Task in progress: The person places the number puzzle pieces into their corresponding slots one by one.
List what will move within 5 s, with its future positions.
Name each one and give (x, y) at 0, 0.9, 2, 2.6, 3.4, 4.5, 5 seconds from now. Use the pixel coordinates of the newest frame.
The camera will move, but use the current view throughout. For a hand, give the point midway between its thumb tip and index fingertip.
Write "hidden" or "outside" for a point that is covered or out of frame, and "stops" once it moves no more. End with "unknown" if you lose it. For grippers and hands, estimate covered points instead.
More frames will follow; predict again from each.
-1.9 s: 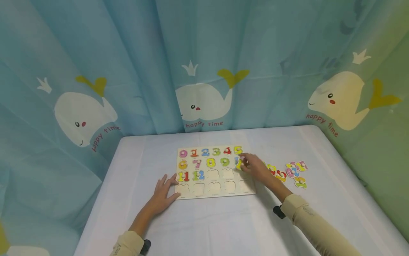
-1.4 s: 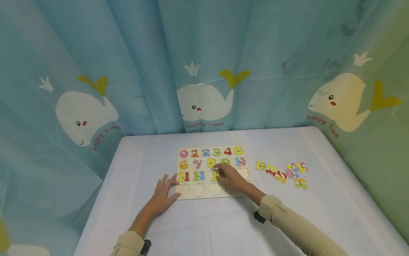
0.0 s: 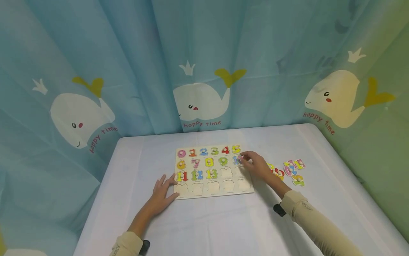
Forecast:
pink-yellow number 14 piece: (290, 164) (288, 162) (232, 174) (224, 172) stops
right hand: (242, 158) (291, 162) (232, 172) (224, 170) (242, 167) (278, 160) (279, 170)

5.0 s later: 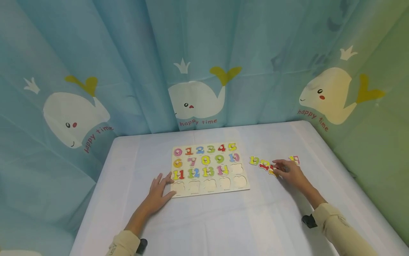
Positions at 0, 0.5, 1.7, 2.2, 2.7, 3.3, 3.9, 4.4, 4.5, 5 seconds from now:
red-yellow number 15 piece: (273, 169) (269, 170) (236, 169) stops
green-orange number 16 piece: (293, 177) (293, 177) (293, 177) (293, 177) (293, 177) (292, 176) (262, 171) (218, 172) (207, 175) (191, 179)
right hand: (274, 167) (267, 167) (235, 166) (252, 164) (290, 172) (294, 177) (263, 174) (214, 174) (207, 175) (190, 180)

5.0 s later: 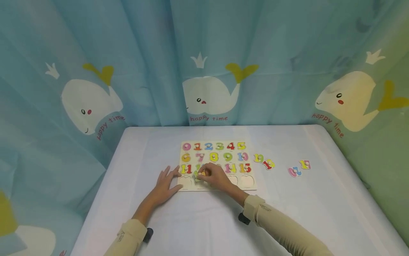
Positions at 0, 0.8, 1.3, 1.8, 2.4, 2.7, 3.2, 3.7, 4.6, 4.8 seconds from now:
green-orange number 16 piece: (199, 176) (187, 181) stops
yellow-pink number 17 piece: (305, 165) (305, 165) (305, 165) (305, 165) (305, 165) (305, 165) (305, 164) (274, 160) (204, 182) (201, 182)
right hand: (198, 176) (184, 182) (183, 183) (198, 176) (280, 162) (307, 161) (309, 164) (275, 160) (204, 182) (201, 182)

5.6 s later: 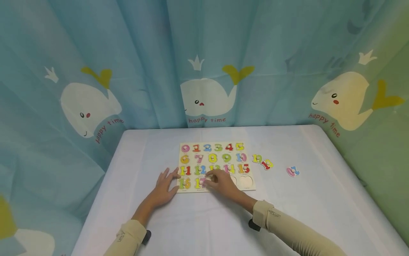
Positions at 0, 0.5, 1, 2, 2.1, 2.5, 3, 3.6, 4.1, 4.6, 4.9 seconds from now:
red-yellow number 18 piece: (267, 164) (267, 164) (267, 165) (218, 182) stops
yellow-green number 19 piece: (257, 159) (257, 159) (257, 159) (257, 159) (257, 159) (257, 159) (257, 158) (257, 158) (235, 179) (231, 182) (231, 182)
right hand: (206, 180) (264, 162) (268, 164) (218, 184) (217, 184) (215, 184) (248, 162) (256, 160) (236, 180) (232, 183) (253, 171)

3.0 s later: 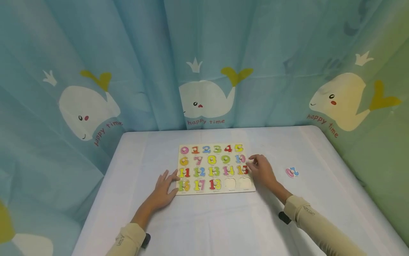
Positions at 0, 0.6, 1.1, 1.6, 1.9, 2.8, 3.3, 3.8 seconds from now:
yellow-green number 19 piece: (256, 160) (256, 159) (234, 181) (230, 184) stops
blue-pink number 20 piece: (292, 172) (292, 172) (292, 172) (292, 172) (292, 172) (272, 168) (247, 182) (245, 182)
right hand: (247, 163) (256, 161) (236, 182) (231, 184) (252, 172) (275, 169) (249, 184) (246, 185)

